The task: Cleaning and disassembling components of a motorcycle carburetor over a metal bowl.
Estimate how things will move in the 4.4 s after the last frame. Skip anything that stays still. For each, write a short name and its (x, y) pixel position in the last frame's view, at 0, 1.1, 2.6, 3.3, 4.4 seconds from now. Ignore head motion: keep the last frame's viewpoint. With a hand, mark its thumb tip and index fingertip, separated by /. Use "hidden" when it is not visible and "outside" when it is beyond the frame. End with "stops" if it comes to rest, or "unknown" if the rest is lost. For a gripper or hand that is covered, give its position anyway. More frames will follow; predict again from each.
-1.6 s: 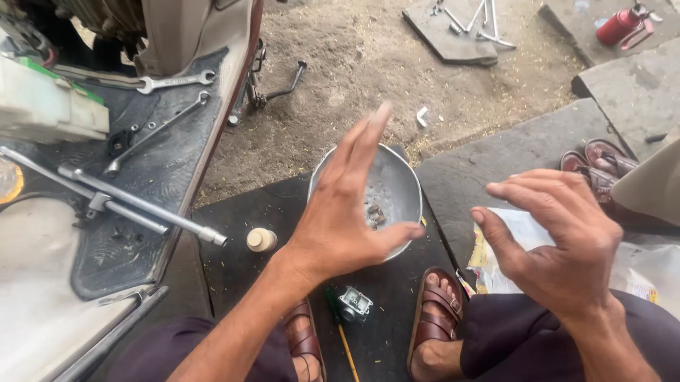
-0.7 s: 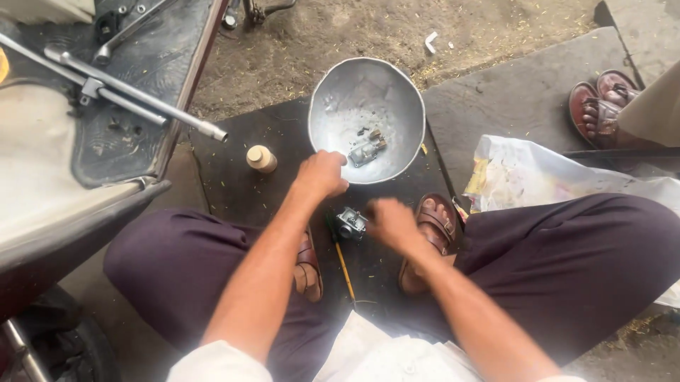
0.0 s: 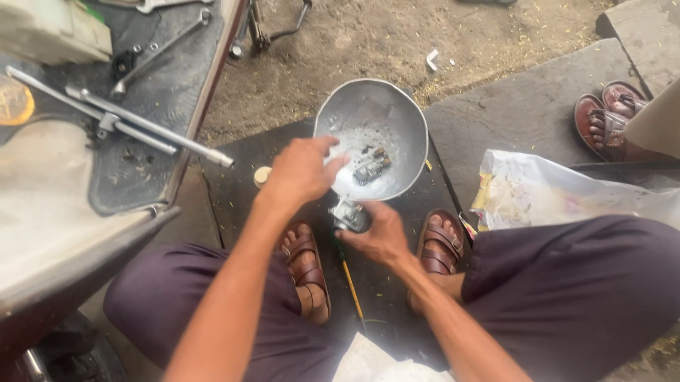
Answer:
grey metal carburetor body: (350, 216) (366, 191) (361, 196) (356, 248) (349, 251)
left hand: (342, 170)/(334, 148) (339, 161)/(377, 177) (337, 167)/(369, 183) (369, 129)/(358, 117) (332, 100)/(320, 78)
right hand: (339, 234)/(351, 203) (367, 229)/(369, 171) (363, 233)/(363, 177) (364, 265)/(364, 236) (391, 176)/(382, 167)

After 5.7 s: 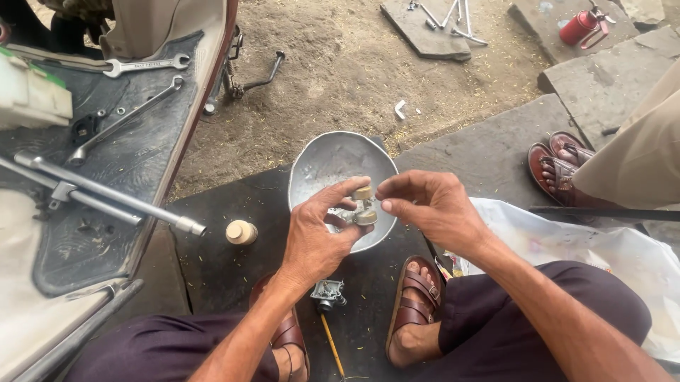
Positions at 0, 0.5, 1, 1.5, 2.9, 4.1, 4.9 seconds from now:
brass twin carburetor float: (364, 206) (360, 214) (356, 212) (328, 222) (329, 235) (345, 256) (345, 253)
left hand: (372, 227)/(367, 179) (368, 225)/(373, 182) (365, 223)/(371, 181) (363, 206)/(366, 205) (374, 210)/(370, 205) (363, 212)/(369, 229) (362, 210)/(368, 221)
right hand: (386, 206)/(381, 192) (380, 211)/(381, 195) (383, 211)/(386, 191) (385, 208)/(389, 188) (390, 207)/(381, 202) (378, 219)/(372, 210) (379, 213)/(370, 209)

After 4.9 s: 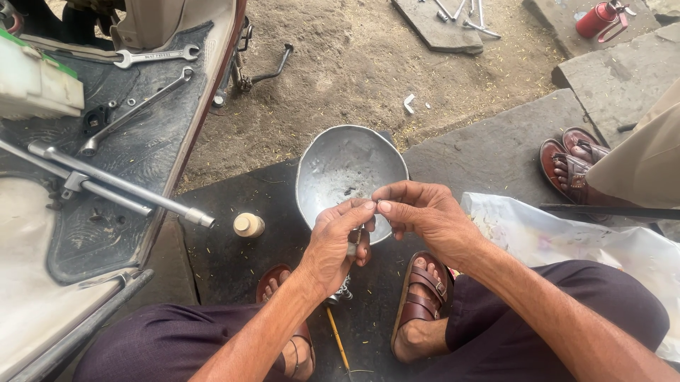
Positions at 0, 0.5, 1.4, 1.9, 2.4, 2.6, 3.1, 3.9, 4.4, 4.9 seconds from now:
brass twin carburetor float: (354, 240) (353, 239) (355, 239) (355, 212) (358, 206) (360, 204) (359, 208) (356, 225) stops
tiny metal float needle: (376, 202) (377, 201) (376, 201) (392, 187) (385, 191) (382, 199) (390, 184) (377, 191) stops
left hand: (369, 203)/(374, 215) (368, 204)/(372, 215) (369, 203)/(374, 215) (331, 176)/(363, 167) (345, 189)/(365, 163) (347, 189)/(363, 163) (344, 183)/(364, 168) (370, 197)/(373, 199) stops
right hand: (385, 207)/(376, 203) (384, 207)/(375, 202) (387, 206)/(378, 203) (404, 187)/(395, 183) (396, 194)/(390, 189) (391, 200)/(382, 193) (404, 188)/(394, 181) (396, 186)/(381, 187) (387, 200)/(380, 192) (386, 202)/(383, 194)

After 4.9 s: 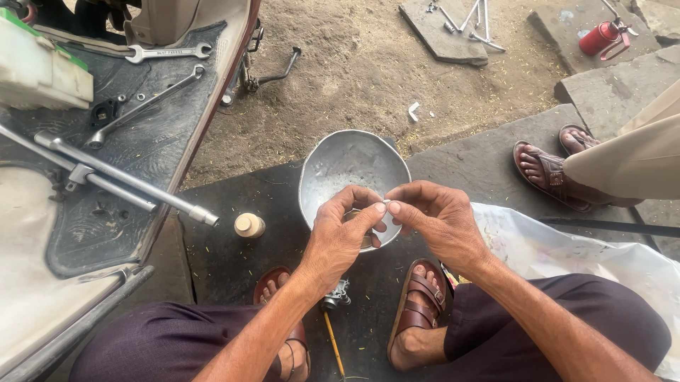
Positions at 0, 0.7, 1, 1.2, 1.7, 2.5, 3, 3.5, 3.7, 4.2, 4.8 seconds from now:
brass twin carburetor float: (361, 231) (362, 231) (368, 213) (368, 210) (377, 206) (379, 203) (383, 207) stops
tiny metal float needle: (386, 202) (385, 202) (390, 197) (385, 203) (391, 197) (398, 201) (403, 204) stops
left hand: (381, 206)/(383, 207) (385, 206)/(384, 207) (366, 219)/(370, 180) (371, 229)/(372, 180) (390, 223)/(372, 185) (384, 211)/(378, 191) (383, 205)/(382, 190) (383, 208)/(389, 195) (379, 206)/(384, 193) stops
right hand: (393, 211)/(389, 202) (393, 208)/(388, 202) (399, 200)/(391, 199) (396, 203)/(388, 202) (401, 199)/(392, 200) (409, 199)/(397, 198) (416, 205)/(401, 202) (415, 204)/(400, 201) (411, 206)/(398, 205) stops

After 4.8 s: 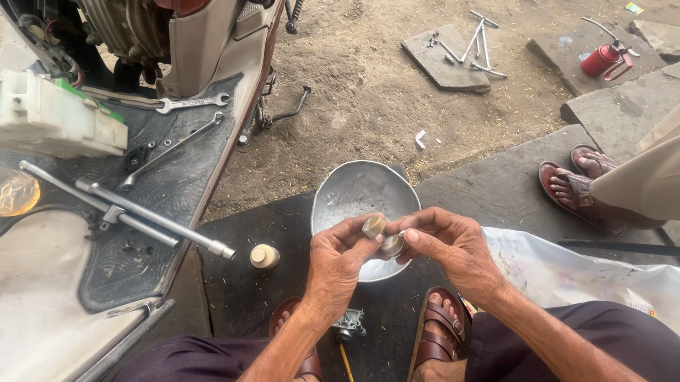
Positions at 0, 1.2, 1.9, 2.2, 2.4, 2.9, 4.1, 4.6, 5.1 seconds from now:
brass twin carburetor float: (382, 236) (379, 234) (379, 234) (377, 235) (375, 235) (377, 235) (377, 236) (377, 235) (384, 219)
left hand: (380, 234)/(383, 221) (375, 233)/(378, 219) (378, 232)/(378, 219) (377, 233)/(377, 220) (375, 233)/(375, 220) (378, 235)/(376, 223) (377, 234)/(377, 223) (376, 231)/(372, 216) (357, 224)/(348, 200)
right hand: (411, 235)/(401, 234) (404, 242)/(396, 237) (406, 240)/(398, 233) (413, 227)/(404, 220) (410, 227)/(401, 222) (410, 229)/(400, 226) (409, 230)/(399, 226) (407, 235)/(396, 234) (401, 227)/(391, 222)

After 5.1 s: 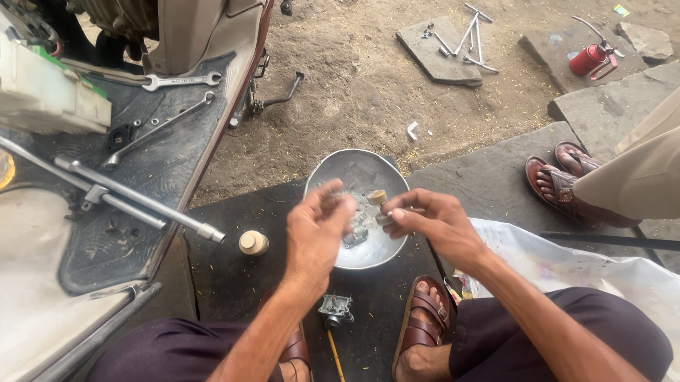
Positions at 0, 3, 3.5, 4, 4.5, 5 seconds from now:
brass twin carburetor float: (379, 207) (379, 242) (379, 242) (379, 242) (379, 242) hidden
black smartphone in yellowish case: hidden hidden hidden outside (260, 375) (384, 300)
right hand: (397, 214)/(387, 209) (423, 180)/(422, 184) (427, 180)/(426, 184) (426, 183)/(426, 186) (434, 184)/(436, 178) (434, 195)/(428, 190)

